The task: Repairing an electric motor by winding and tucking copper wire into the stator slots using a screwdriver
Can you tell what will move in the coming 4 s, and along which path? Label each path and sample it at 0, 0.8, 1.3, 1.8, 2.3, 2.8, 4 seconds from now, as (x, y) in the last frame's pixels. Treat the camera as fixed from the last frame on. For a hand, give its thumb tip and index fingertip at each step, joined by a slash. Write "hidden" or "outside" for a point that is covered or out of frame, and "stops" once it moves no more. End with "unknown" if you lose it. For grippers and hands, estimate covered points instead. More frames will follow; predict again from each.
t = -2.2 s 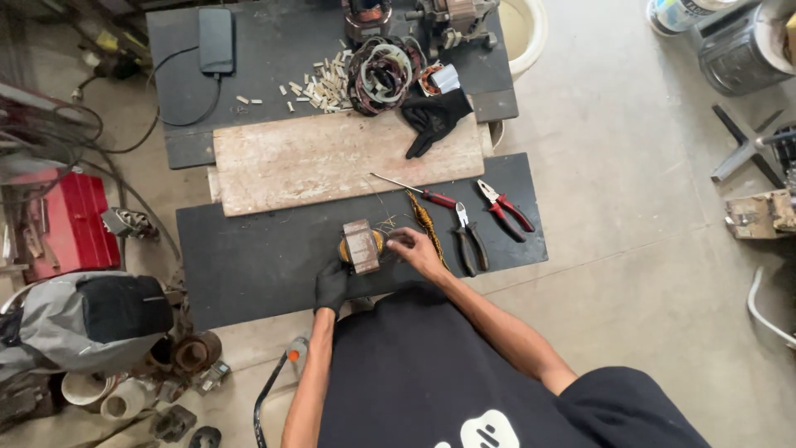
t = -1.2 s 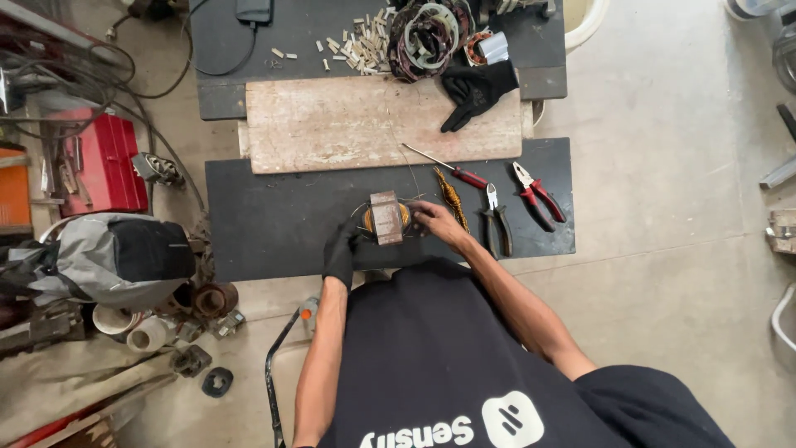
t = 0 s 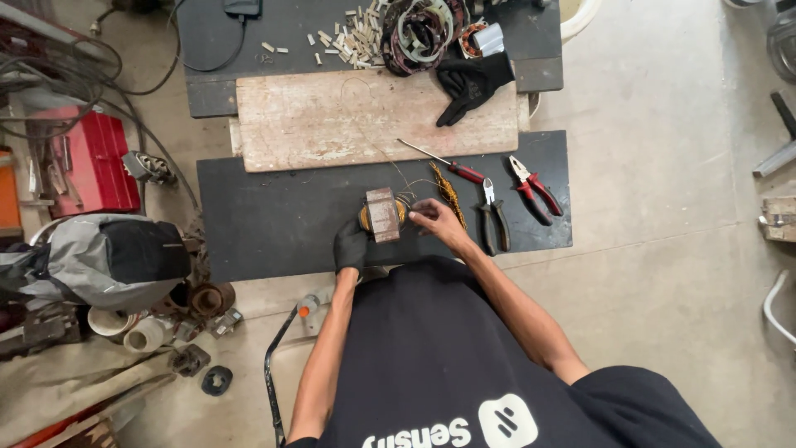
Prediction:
left hand: (369, 225)/(367, 220) (361, 218)/(356, 213) (367, 229)/(366, 222) (362, 219)/(356, 211) (370, 229)/(369, 222) (361, 216)/(355, 210) (361, 229)/(358, 222)
right hand: (410, 215)/(413, 205) (404, 209)/(401, 198) (406, 207)/(409, 199) (406, 206)/(402, 198) (406, 213)/(412, 202) (398, 211)/(394, 200) (409, 206)/(407, 199)

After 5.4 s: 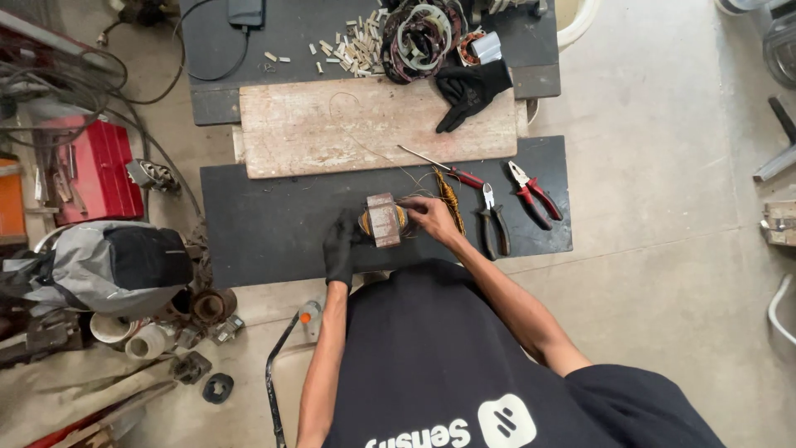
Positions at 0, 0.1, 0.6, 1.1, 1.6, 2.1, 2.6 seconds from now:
loose coil of thin copper wire: (413, 203) (412, 203) (415, 210) (421, 212) (427, 218) (421, 218) (487, 187)
left hand: (353, 218)/(350, 214) (361, 219)/(355, 212) (364, 231)/(362, 224) (371, 232)/(370, 219) (354, 223)/(351, 222) (369, 214)/(370, 220) (371, 217)/(374, 207)
right hand: (404, 211)/(399, 202) (403, 213)/(394, 202) (410, 216)/(411, 206) (423, 204)/(428, 196) (452, 188)/(458, 181) (409, 220)/(429, 211) (490, 172)/(485, 175)

